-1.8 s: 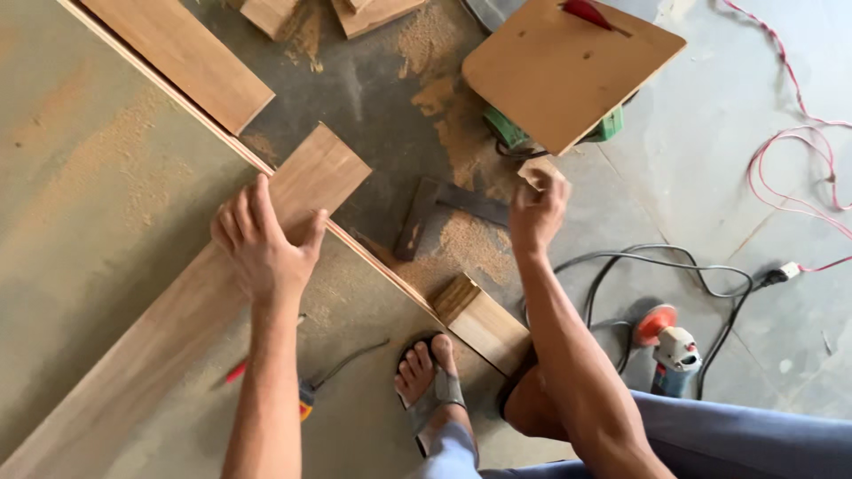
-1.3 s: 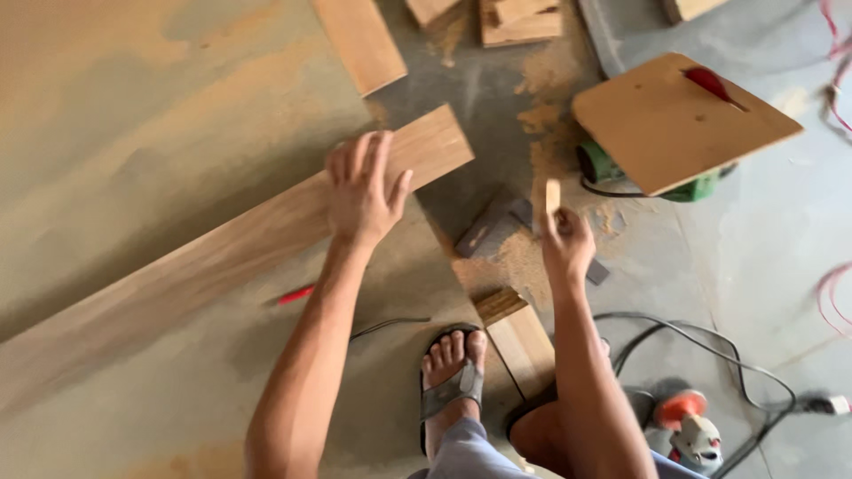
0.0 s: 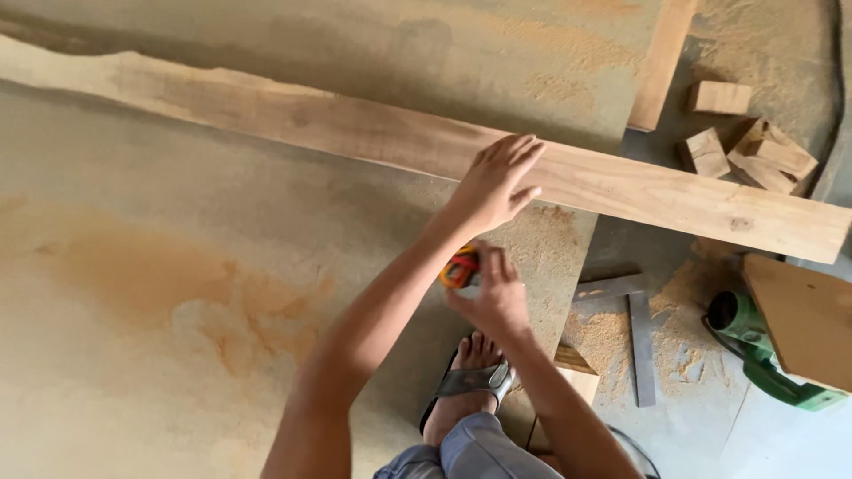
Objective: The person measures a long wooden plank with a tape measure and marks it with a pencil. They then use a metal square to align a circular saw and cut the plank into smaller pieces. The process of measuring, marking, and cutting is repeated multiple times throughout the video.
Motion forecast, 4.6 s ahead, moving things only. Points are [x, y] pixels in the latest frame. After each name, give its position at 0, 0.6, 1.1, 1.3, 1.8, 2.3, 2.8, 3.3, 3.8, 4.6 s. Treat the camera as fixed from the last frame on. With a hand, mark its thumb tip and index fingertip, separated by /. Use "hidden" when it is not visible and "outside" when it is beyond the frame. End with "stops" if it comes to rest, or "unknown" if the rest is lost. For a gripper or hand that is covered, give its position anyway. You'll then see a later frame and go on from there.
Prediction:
long wooden plank: [413, 140] [516, 168] stops
yellow and black tape measure: [459, 269] [569, 233] [519, 184] [511, 176] [498, 153] [520, 148] [517, 151] stops
red pencil: [465, 261] [595, 219] outside outside outside [724, 203] [650, 200] [655, 194] stops
left hand: [538, 199]/[540, 149] [577, 241]/[563, 217] [520, 193]/[514, 168] [522, 182]/[527, 157] [507, 171]/[520, 153] [505, 172]/[517, 156] stops
right hand: [448, 285]/[476, 243] [574, 229]/[572, 216] outside [850, 222]/outside outside [708, 193]/[698, 200] [611, 192]/[610, 192] [625, 187]/[621, 178] [624, 188]/[620, 178] [624, 187]/[614, 182]

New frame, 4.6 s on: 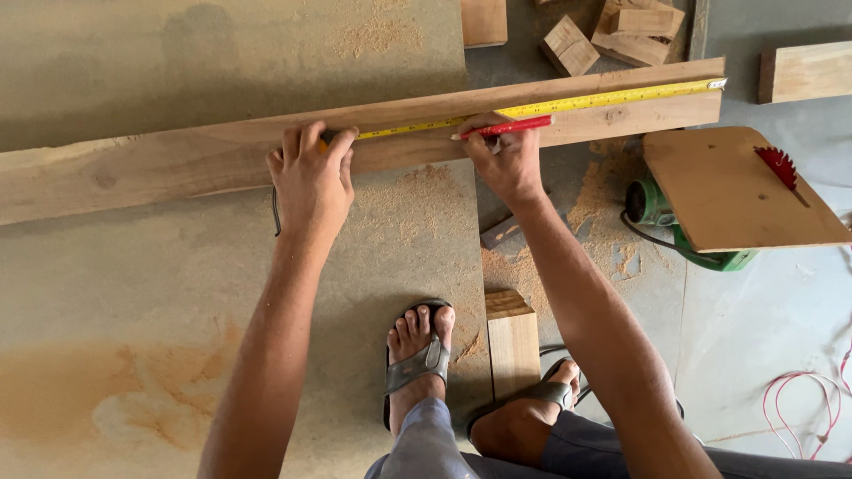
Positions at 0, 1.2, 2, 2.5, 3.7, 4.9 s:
long wooden plank: [366, 141] [366, 141] [366, 141] [365, 155] [362, 123] [401, 103]
yellow and black tape measure: [325, 141] [324, 142] [303, 263] [248, 272] [248, 272] hidden
red pencil: [505, 128] [503, 128] [352, 256] [351, 246] stops
metal try square: [501, 232] [501, 232] [501, 232] [551, 246] [523, 114] [469, 79]
left hand: [348, 154]/[351, 134] [347, 154]/[350, 134] [316, 251]/[301, 220] [283, 210]/[226, 134] [383, 87]/[344, 26] [413, 63]/[411, 16]
right hand: [477, 132]/[465, 131] [471, 133]/[464, 135] [374, 275]/[391, 264] [551, 280]/[582, 267] [534, 182]/[532, 192] [474, 140]/[483, 118]

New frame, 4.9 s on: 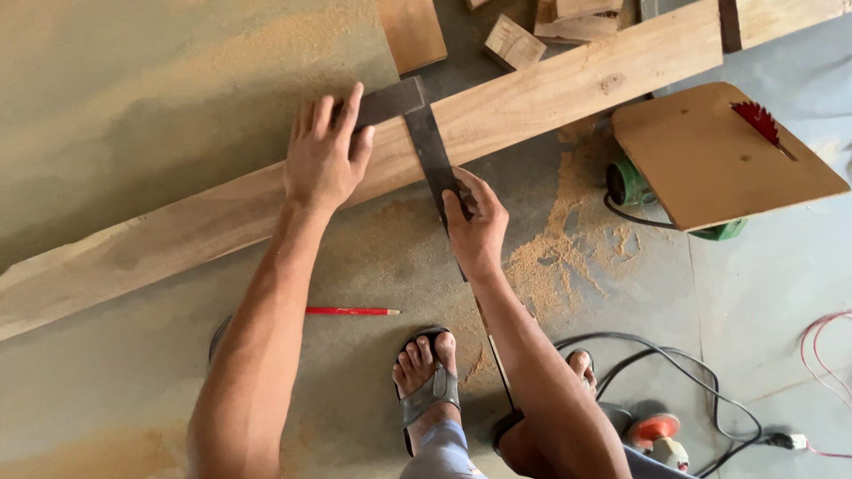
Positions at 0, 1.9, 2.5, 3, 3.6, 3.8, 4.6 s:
long wooden plank: [366, 166] [375, 153] [369, 148] [349, 150] [348, 158] stops
green circular saw with wooden base: [712, 162] [712, 162] [731, 174] [811, 158] [547, 189] [548, 187] [543, 176]
left hand: [369, 129]/[356, 84] [399, 186]/[373, 80] [400, 181]/[378, 75] [398, 183]/[370, 82] [395, 187]/[370, 86] [396, 187]/[372, 84] [399, 195]/[372, 89]
right hand: [448, 194]/[453, 170] [629, 248]/[626, 235] [823, 203]/[815, 191] outside [557, 216]/[561, 206] [559, 214]/[560, 203] [553, 193]/[553, 192]

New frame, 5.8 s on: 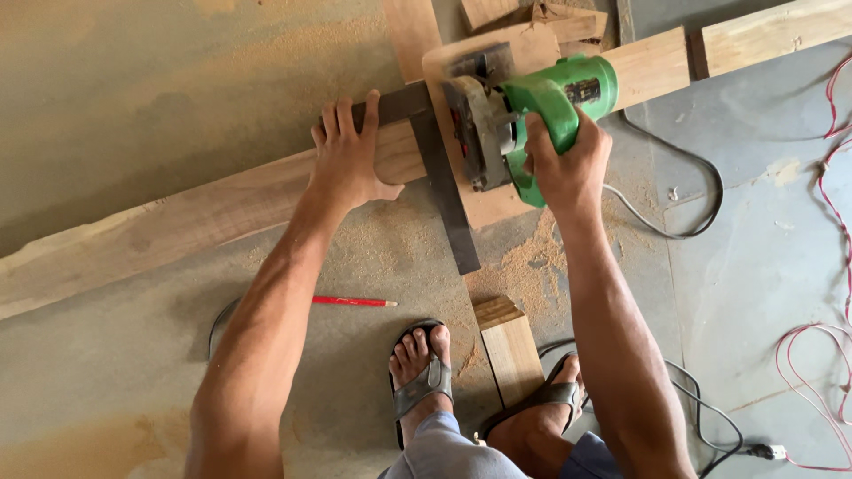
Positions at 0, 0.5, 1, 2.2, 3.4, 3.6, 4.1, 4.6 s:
long wooden plank: [339, 170] [245, 206] [229, 204] [204, 229] [205, 221] [195, 223] [216, 202] [275, 198]
yellow and black tape measure: hidden hidden hidden [242, 323] [242, 323] [242, 323] [242, 323] [275, 310]
red pencil: [351, 301] [351, 301] [351, 301] [351, 301] [351, 301] [351, 301] [351, 301] [308, 322]
metal try square: [433, 152] [444, 149] [444, 145] [418, 141] [403, 139] [438, 152] [538, 219] [499, 247]
green circular saw with wooden base: [516, 120] [523, 76] [614, 165] [702, 206] stops
short wooden board: hidden hidden [543, 97] [541, 88] [388, 22] stops
left hand: [395, 195]/[371, 94] [393, 191]/[367, 87] [383, 185]/[357, 82] [362, 128]/[330, 97] [374, 127]/[347, 93] [381, 157]/[334, 99] [172, 267]/[122, 208] [332, 225]/[281, 160]
right hand: [532, 115]/[532, 127] [563, 51]/[554, 44] [689, 191]/[664, 186] [481, 85]/[558, 111] [422, 192]/[451, 179] [450, 193]/[459, 202] [535, 240]/[557, 247] [345, 328]/[326, 304]

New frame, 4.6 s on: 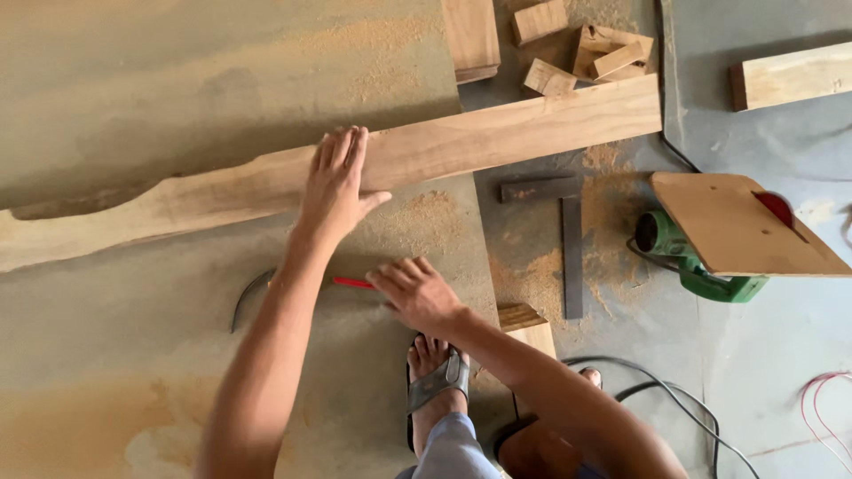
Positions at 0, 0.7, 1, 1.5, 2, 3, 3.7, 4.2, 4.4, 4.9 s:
yellow and black tape measure: [331, 262] [386, 244] [353, 201] [313, 182] [286, 164] stops
red pencil: [355, 282] [409, 207] [548, 103] [682, 47] [563, 115] [457, 132] stops
left hand: [389, 194]/[358, 125] [400, 259]/[379, 219] [373, 200]/[346, 175] [330, 183]/[315, 157] [305, 179]/[305, 161] [307, 183]/[305, 162] [306, 181]/[305, 161] stops
right hand: [387, 295]/[374, 267] [408, 227]/[404, 208] [537, 126]/[537, 122] [654, 75]/[659, 69] [537, 114]/[530, 124] [432, 141]/[425, 131] stops

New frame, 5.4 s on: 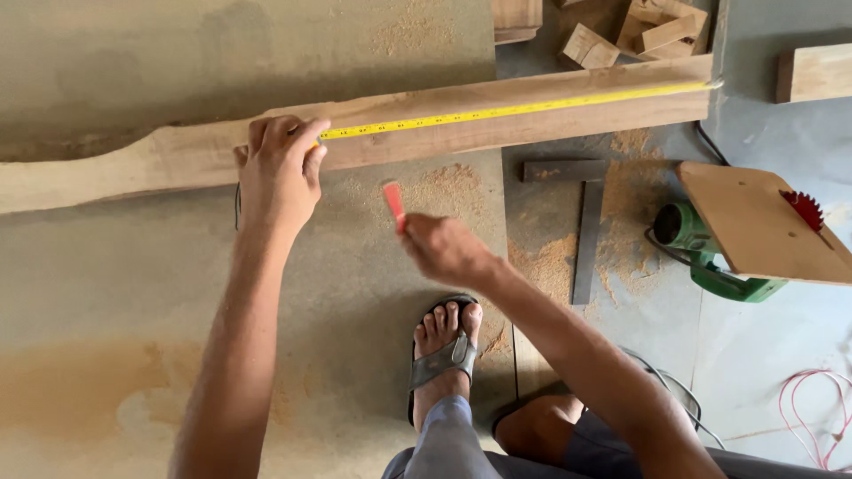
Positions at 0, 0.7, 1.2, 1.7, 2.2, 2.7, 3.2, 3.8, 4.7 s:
long wooden plank: [357, 133] [357, 133] [414, 123] [434, 124] [433, 137] [434, 124] [445, 119] [458, 112] [474, 107]
yellow and black tape measure: [306, 142] [304, 234] stops
red pencil: [395, 209] [385, 252] stops
metal try square: [591, 206] [592, 189] [619, 209] [628, 215] [667, 167] [572, 115] [525, 106] [529, 102] [537, 100]
left hand: [321, 150]/[321, 122] [339, 223]/[297, 177] [381, 164]/[365, 89] [430, 170]/[414, 88] [453, 170]/[448, 103] [455, 168]/[430, 67] [441, 79]/[453, 26] [471, 83]/[459, 43] [492, 105]/[468, 35]
right hand: [401, 237]/[409, 243] [577, 199]/[589, 197] [610, 247]/[627, 257] [609, 267]/[614, 279] [613, 223]/[620, 237] [549, 172]/[561, 181] [513, 156]/[524, 165] [530, 153]/[541, 133] [533, 152]/[546, 131]

